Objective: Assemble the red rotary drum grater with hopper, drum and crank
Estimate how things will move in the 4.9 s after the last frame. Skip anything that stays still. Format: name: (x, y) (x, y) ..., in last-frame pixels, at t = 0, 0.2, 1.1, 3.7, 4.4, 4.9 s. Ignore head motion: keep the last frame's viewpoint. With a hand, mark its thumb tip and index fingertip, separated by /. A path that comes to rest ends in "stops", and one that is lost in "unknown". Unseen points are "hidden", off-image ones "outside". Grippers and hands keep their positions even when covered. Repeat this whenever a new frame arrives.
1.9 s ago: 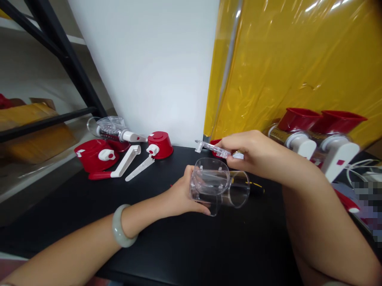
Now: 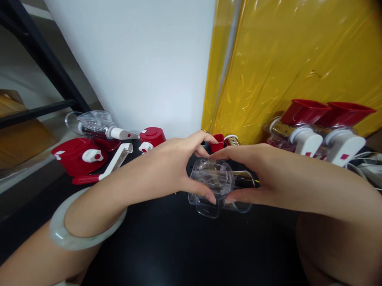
black and yellow screwdriver: (238, 180) (238, 180) hidden hidden hidden (277, 264)
small metal screw: hidden hidden hidden hidden (176, 187) (184, 206)
left hand: (218, 201)/(218, 145) (215, 205)/(218, 150) (200, 207)/(208, 148) (184, 196)/(184, 196) (171, 186)/(173, 185) (177, 206)/(180, 204)
right hand: (229, 200)/(205, 160) (227, 198)/(204, 160) (222, 211)/(197, 185) unknown

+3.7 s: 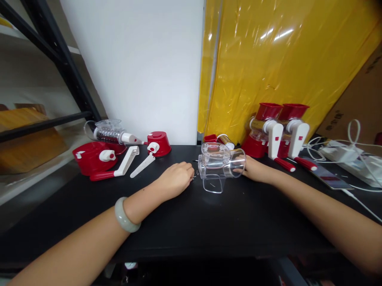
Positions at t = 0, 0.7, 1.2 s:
small metal screw: hidden (186, 165) (195, 171)
left hand: (191, 178)/(191, 179) (182, 163)/(183, 164) (190, 171)/(192, 172)

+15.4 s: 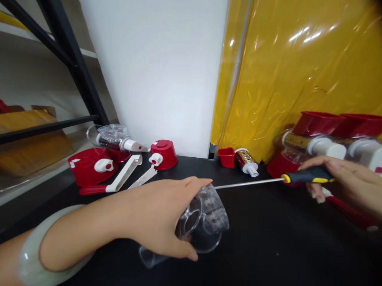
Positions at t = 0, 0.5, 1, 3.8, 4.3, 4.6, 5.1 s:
clear plastic grater housing: (196, 223) (198, 216) (197, 221) stops
black and yellow screwdriver: (286, 179) (280, 174) (274, 170) (271, 166) stops
left hand: (191, 255)/(216, 186) (193, 246)/(224, 184) (192, 246)/(218, 185) stops

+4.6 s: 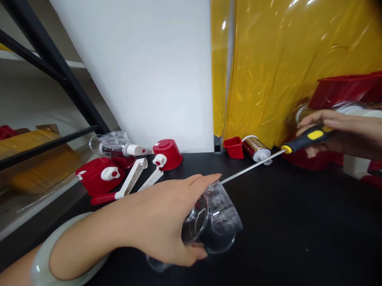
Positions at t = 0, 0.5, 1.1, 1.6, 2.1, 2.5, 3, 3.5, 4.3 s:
right hand: (318, 122)/(307, 131) (323, 129)/(306, 121) (314, 123)/(309, 139) (314, 119)/(310, 137) (323, 127)/(306, 120) (316, 130)/(302, 123) (320, 126)/(303, 120) (312, 129)/(318, 145) (298, 125)/(313, 151)

